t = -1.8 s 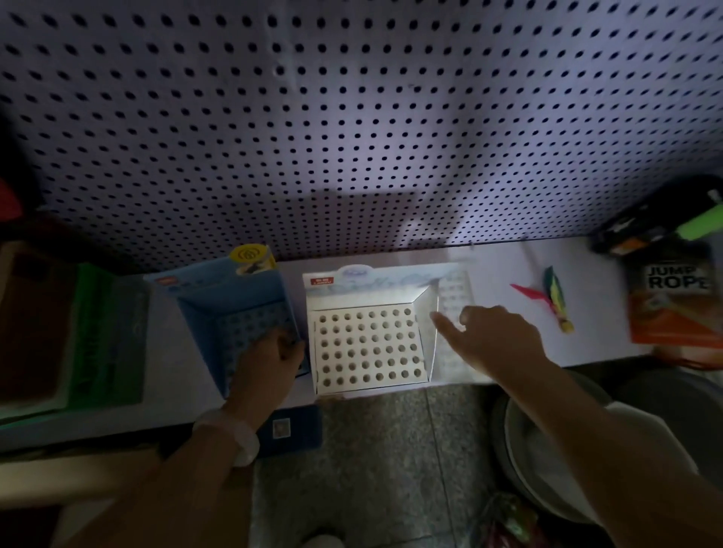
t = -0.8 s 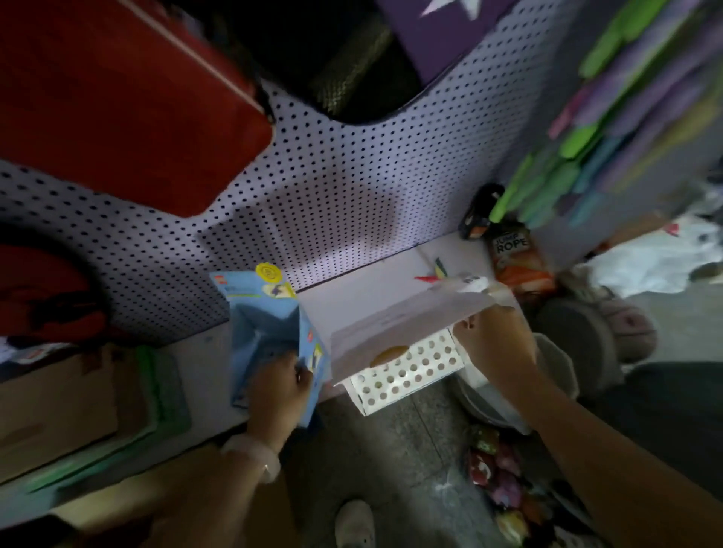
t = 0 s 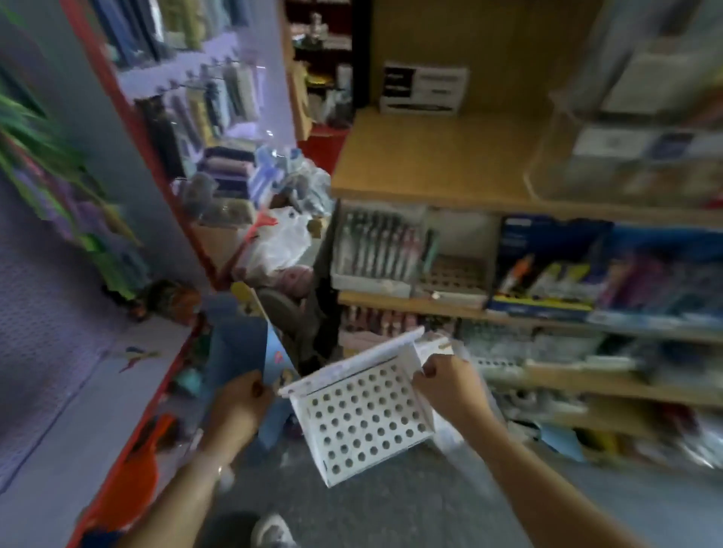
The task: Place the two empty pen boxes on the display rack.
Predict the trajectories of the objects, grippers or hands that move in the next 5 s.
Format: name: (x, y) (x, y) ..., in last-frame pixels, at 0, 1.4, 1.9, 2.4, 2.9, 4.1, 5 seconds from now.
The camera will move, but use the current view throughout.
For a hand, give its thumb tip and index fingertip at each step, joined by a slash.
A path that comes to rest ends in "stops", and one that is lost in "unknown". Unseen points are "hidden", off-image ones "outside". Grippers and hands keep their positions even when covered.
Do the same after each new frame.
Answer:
blue pen display box: (246, 356) outside outside outside outside outside outside
white pen display box: (361, 407) outside outside outside outside outside outside
clear plastic pen box: (463, 435) outside hidden hidden outside outside outside
left hand: (269, 384)/(257, 403) outside outside outside outside outside outside

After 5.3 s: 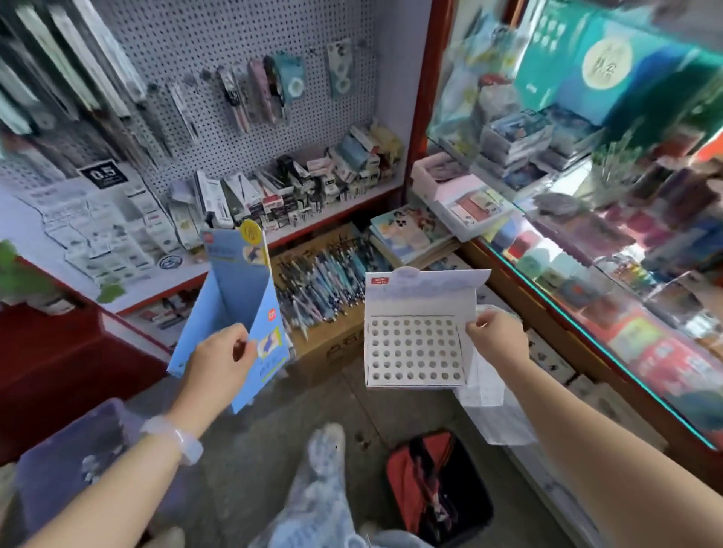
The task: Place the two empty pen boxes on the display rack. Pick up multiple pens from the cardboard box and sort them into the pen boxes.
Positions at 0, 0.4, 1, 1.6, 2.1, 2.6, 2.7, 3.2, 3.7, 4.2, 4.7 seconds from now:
blue pen display box: (234, 314) (309, 217) (315, 217) (354, 242) (438, 278) (435, 273) (433, 274) (435, 280) stops
white pen display box: (418, 331) (422, 276) (398, 244) (420, 255) (485, 318) (480, 309) stops
clear plastic pen box: (497, 390) (472, 327) (443, 255) (450, 282) (518, 351) (512, 344) (513, 347) (529, 355) (522, 355) (521, 350) (514, 353)
left hand: (245, 341)/(234, 356) (313, 231)/(300, 240) (331, 231)/(329, 230) (378, 256)/(377, 258) (459, 290)/(455, 292) (458, 282)/(456, 287) (456, 288)/(455, 288) (458, 308)/(456, 289) (444, 317)/(446, 298) (445, 322)/(447, 305) (411, 313)/(412, 299)
right hand: (470, 324)/(468, 339) (467, 277)/(464, 284) (427, 234)/(424, 238) (442, 255)/(446, 257) (510, 320)/(510, 322) (501, 319)/(504, 325) (504, 329)/(507, 332) (517, 338)/(517, 335) (535, 355)/(529, 351) (537, 350)/(530, 346) (473, 317)/(462, 311)

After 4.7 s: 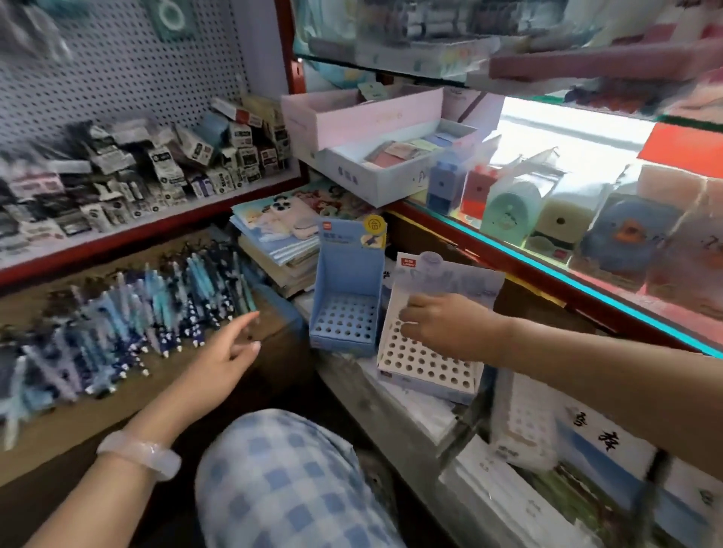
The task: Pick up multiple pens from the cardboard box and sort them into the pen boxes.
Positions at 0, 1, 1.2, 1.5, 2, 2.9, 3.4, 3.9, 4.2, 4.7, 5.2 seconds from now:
pile of assorted pens: (130, 322) (130, 322) (130, 322) (130, 322) (139, 319) (146, 318) (137, 326) (147, 320) (146, 323) (143, 319) (145, 315)
left hand: (262, 342)/(267, 309) (83, 342)/(73, 311) (52, 326)/(50, 307) (37, 345)/(8, 326) (39, 347)/outside (44, 344)/outside (57, 336)/(34, 315) (83, 321)/(63, 302) (61, 328)/(39, 313) (54, 319)/(56, 307) (79, 306)/(74, 296)
right hand: (414, 336)/(390, 328) (190, 292)/(179, 292) (155, 301)/(146, 302) (165, 290)/(158, 283) (212, 263)/(224, 252) (227, 253)/(228, 249) (198, 271)/(200, 259) (196, 270)/(196, 260) (205, 269)/(204, 259) (182, 278)/(182, 261) (178, 282)/(176, 261)

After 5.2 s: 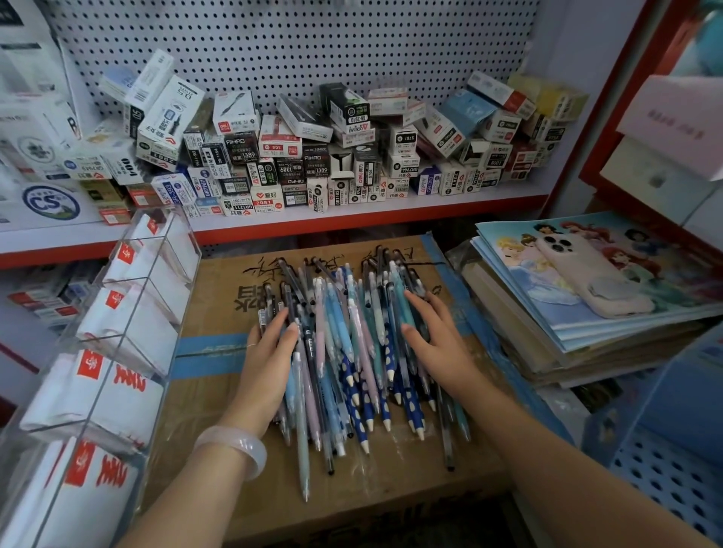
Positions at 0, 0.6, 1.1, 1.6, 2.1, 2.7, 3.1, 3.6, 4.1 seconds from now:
pile of assorted pens: (352, 350) (347, 351) (349, 353) (351, 348) (354, 350) (351, 349) (360, 349) (362, 338) (358, 341)
left hand: (294, 319)/(288, 297) (286, 330)/(276, 303) (273, 349)/(251, 321) (316, 362)/(286, 320) (315, 362)/(280, 324) (283, 349)/(255, 332) (276, 344)/(250, 329) (288, 336)/(248, 338) (283, 356)/(242, 341)
right hand: (401, 320)/(402, 286) (410, 318)/(410, 286) (435, 326)/(441, 302) (411, 334)/(420, 303) (415, 333)/(420, 307) (429, 330)/(424, 318) (299, 467)/(323, 471) (296, 351)/(313, 376) (353, 338)/(357, 371)

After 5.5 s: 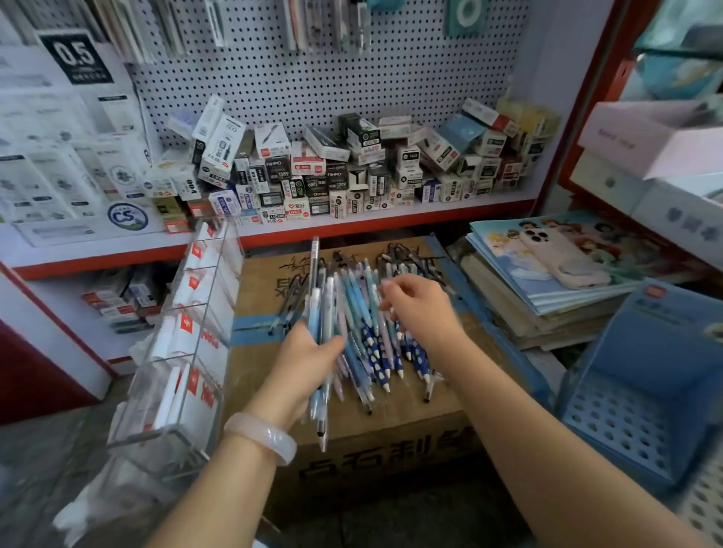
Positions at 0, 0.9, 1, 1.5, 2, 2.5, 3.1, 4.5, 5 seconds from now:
handful of pens: (320, 333) (694, 444) outside outside outside outside outside outside outside
black gel pen: (314, 277) outside outside outside outside outside outside outside outside
left hand: (339, 340)/(337, 331) outside/(687, 418) outside outside outside outside outside outside outside
right hand: (387, 280)/(376, 292) outside outside outside outside outside outside outside outside

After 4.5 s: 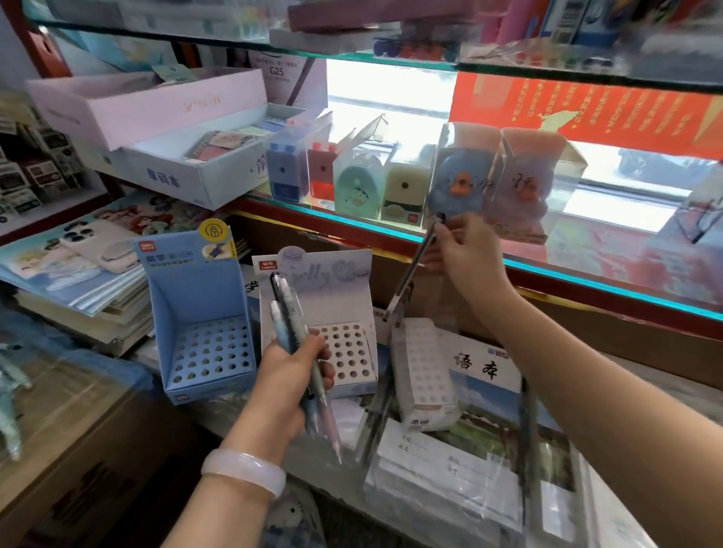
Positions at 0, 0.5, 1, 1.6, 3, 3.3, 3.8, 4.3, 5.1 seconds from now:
handful of pens: (299, 345) (310, 341) (310, 344) (331, 354) (317, 356) (313, 356) (303, 364) (239, 360) (192, 339)
black gel pen: (411, 269) (417, 291) (410, 305) hidden (413, 300) stops
black gel pen: (284, 316) (300, 309) (297, 310) (327, 320) (421, 306) (422, 299) stops
light blue pen: hidden hidden hidden hidden hidden (317, 339) (314, 339) (312, 300) (268, 306)
left hand: (324, 332)/(325, 331) (334, 332)/(335, 328) (333, 333)/(333, 324) (350, 360)/(348, 343) (337, 332)/(337, 332) (329, 332)/(334, 325) (319, 330)/(331, 320) (243, 334)/(256, 333) (205, 314)/(207, 303)
right hand: (434, 224)/(435, 228) (420, 272)/(424, 270) (413, 292)/(417, 291) (324, 266)/(320, 277) (423, 289)/(427, 296) (422, 291)/(433, 288) (304, 311)/(305, 319) (323, 253)/(323, 256) (270, 287)/(271, 282)

